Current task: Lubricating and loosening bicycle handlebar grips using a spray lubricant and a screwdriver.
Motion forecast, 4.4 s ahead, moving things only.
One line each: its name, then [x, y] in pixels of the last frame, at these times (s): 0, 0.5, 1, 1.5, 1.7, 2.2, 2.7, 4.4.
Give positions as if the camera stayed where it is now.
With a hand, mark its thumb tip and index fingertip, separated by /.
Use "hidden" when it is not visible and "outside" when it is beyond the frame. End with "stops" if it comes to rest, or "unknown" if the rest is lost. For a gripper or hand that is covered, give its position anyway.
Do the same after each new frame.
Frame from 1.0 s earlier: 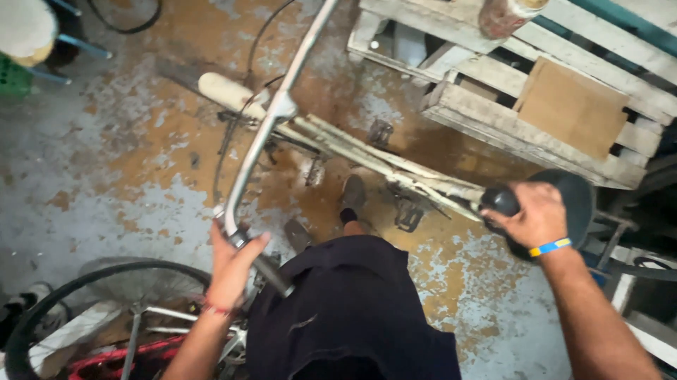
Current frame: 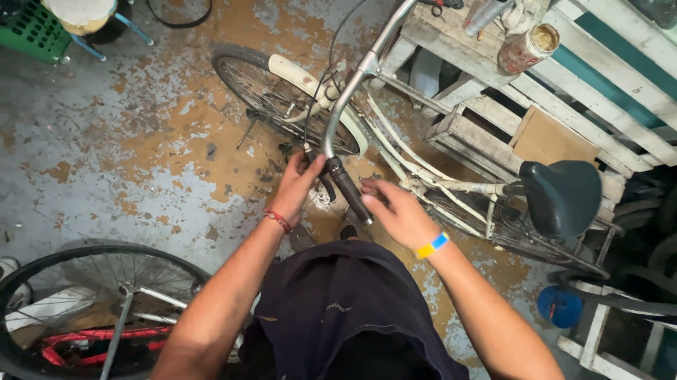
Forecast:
cream bicycle with black saddle: [397, 164] [394, 160] [394, 161] [399, 161] [401, 160] [414, 164] [417, 155] [461, 88]
black rubber handlebar grip: [350, 195] [354, 197] [354, 185] [361, 197] [360, 194] [379, 216] [452, 237] [492, 34]
left hand: [321, 158]/[309, 154] [352, 162]/[305, 131] [350, 161]/[314, 129] [352, 162]/[313, 130] [356, 163]/[311, 130] [354, 159]/[313, 127] [349, 161]/[302, 131] [343, 157]/[320, 136]
right hand: [362, 197]/[360, 186] [332, 192]/[345, 195] [341, 186]/[347, 186] [338, 199]/[346, 198] [334, 196]/[346, 199] [348, 216]/[360, 218] [428, 247]/[437, 248] [437, 87]/[436, 87]

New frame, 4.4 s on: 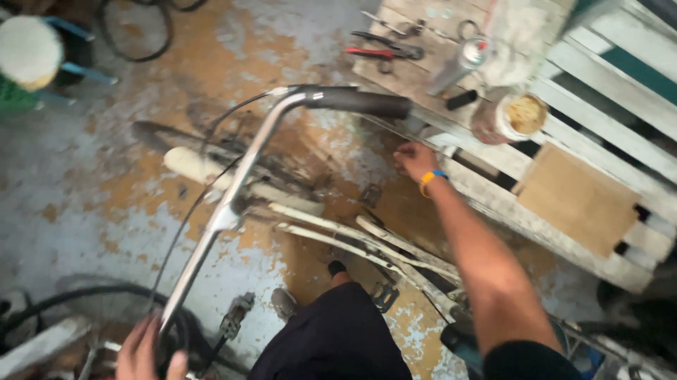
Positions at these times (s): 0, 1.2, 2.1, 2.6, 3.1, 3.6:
cream bicycle with black saddle: [354, 241] [300, 319] [337, 294] stops
left hand: [181, 350]/[156, 320] [168, 336]/[195, 318] outside outside [290, 368]/[290, 368] [304, 339]/[301, 335]
right hand: [395, 153]/[396, 151] outside [313, 355]/[325, 348] [320, 374]/[328, 368] [328, 372]/[324, 360] [348, 378]/[347, 373]

